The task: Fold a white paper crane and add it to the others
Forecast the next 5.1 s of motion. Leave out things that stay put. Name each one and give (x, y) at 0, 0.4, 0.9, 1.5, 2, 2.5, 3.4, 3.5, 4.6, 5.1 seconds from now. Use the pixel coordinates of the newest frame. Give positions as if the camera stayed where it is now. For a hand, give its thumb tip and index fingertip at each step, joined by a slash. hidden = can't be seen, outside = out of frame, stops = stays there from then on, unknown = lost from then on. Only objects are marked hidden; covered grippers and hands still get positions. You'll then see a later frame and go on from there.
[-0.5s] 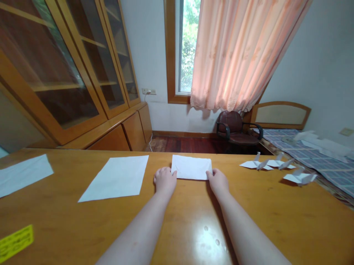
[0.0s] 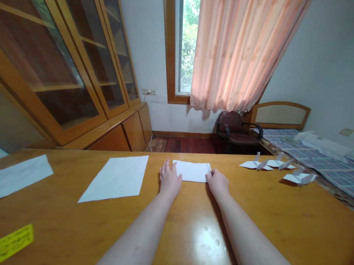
white origami paper: (192, 172) (192, 171) (191, 171) (191, 171) (191, 171) (191, 171) (192, 170) (192, 170) (191, 167) (188, 164)
left hand: (180, 175)/(176, 165) (194, 189)/(194, 176) (193, 188)/(192, 175) (191, 185)/(186, 171) (180, 176)/(170, 166) (180, 177)/(173, 162) (176, 174)/(174, 174) (176, 173)/(174, 174) (178, 173)/(186, 170) (182, 180)/(191, 175)
right hand: (208, 175)/(210, 175) (209, 175)/(212, 172) (201, 178)/(195, 171) (195, 181)/(198, 170) (202, 177)/(207, 168) (202, 177)/(210, 166) (210, 172)/(212, 165) (210, 172)/(212, 165) (207, 171)/(213, 158) (203, 176)/(201, 166)

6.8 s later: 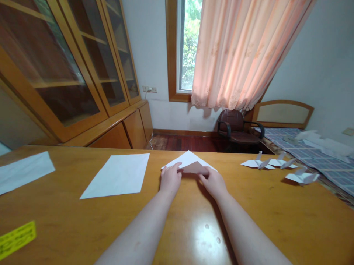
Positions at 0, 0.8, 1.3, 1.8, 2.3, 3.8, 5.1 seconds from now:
left hand: (179, 171)/(182, 164) (176, 168)/(175, 159) (186, 173)/(185, 158) (192, 183)/(191, 172) (191, 183)/(190, 170) (181, 174)/(169, 165) (179, 168)/(178, 167)
right hand: (201, 174)/(200, 168) (207, 171)/(210, 175) (207, 172)/(210, 175) (209, 173)/(212, 169) (190, 185)/(190, 172) (196, 178)/(198, 169) (201, 173)/(209, 161)

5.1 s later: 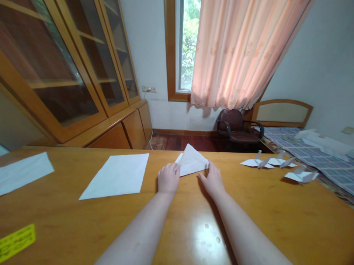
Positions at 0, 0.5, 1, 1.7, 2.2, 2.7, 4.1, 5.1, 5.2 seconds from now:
left hand: (179, 168)/(178, 166) (180, 172)/(185, 170) (185, 178)/(186, 171) (177, 173)/(180, 157) (174, 172)/(177, 166) (177, 166)/(176, 159) (182, 170)/(186, 164) (171, 168)/(163, 156) (173, 168)/(164, 156)
right hand: (201, 173)/(209, 161) (202, 172)/(212, 157) (206, 172)/(203, 164) (205, 173)/(201, 172) (200, 173)/(195, 175) (205, 170)/(205, 169) (209, 168)/(209, 170) (204, 172)/(203, 175) (205, 171)/(204, 175)

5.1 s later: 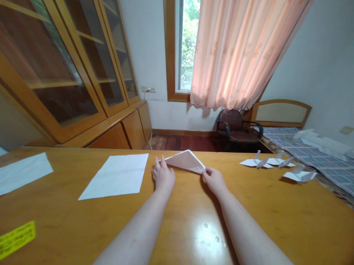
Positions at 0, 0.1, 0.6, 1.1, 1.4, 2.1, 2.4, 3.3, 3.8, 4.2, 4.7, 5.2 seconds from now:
white origami paper: (187, 161) (187, 162) (187, 166) (183, 167) (182, 166) (186, 166) (187, 167) (187, 166) (188, 167) (189, 165) stops
left hand: (170, 168)/(162, 156) (173, 168)/(163, 156) (173, 173)/(169, 159) (182, 176)/(177, 165) (181, 175)/(177, 165) (181, 176)/(181, 167) (177, 175)/(177, 166) (175, 172)/(168, 165) (178, 173)/(173, 162) (177, 171)/(179, 170) (175, 171)/(182, 166) (177, 176)/(185, 171)
right hand: (204, 172)/(202, 175) (204, 170)/(203, 175) (205, 170)/(205, 173) (207, 172)/(206, 174) (203, 171)/(201, 171) (187, 187)/(186, 175) (195, 178)/(198, 168) (197, 175)/(202, 167) (200, 175)/(205, 169) (202, 173)/(209, 164) (206, 172)/(201, 169) (204, 177)/(198, 172)

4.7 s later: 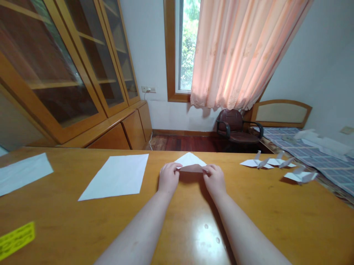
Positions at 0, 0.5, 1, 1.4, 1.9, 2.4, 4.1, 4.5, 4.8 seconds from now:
white origami paper: (190, 163) (189, 163) (188, 164) (189, 162) (188, 161) (187, 162) (193, 164) (195, 166) (198, 166)
left hand: (176, 171)/(182, 167) (177, 176)/(185, 172) (180, 180)/(185, 171) (175, 173)/(176, 162) (169, 168)/(161, 158) unknown
right hand: (206, 172)/(201, 169) (204, 178)/(198, 173) (202, 181)/(197, 169) (199, 176)/(196, 171) (203, 169)/(201, 174) (206, 167)/(199, 173) (190, 189)/(189, 175) (190, 187)/(190, 174) (191, 184)/(191, 172)

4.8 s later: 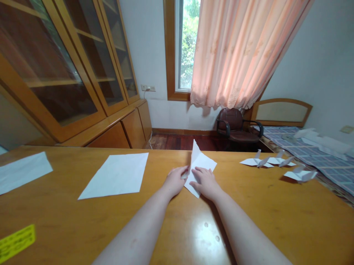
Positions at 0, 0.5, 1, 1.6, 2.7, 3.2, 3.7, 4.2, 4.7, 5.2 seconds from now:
white origami paper: (197, 165) (198, 170) (199, 171) (198, 169) (197, 168) (197, 172) (196, 174) (195, 172) (196, 172) (196, 175)
left hand: (187, 178)/(189, 169) (192, 184)/(194, 173) (193, 186)/(196, 175) (195, 191)/(190, 167) (187, 175)/(187, 164) (183, 179)/(187, 167) (181, 177)/(185, 168) (180, 175)/(186, 169) (181, 178)/(188, 168) (182, 180)/(190, 171)
right hand: (191, 183)/(191, 171) (200, 167)/(198, 177) (202, 169)/(200, 173) (200, 168)/(194, 170) (191, 183)/(189, 171) (193, 181)/(190, 173) (194, 192)/(189, 178) (194, 190)/(191, 176) (192, 191)/(189, 177) (202, 167)/(198, 174)

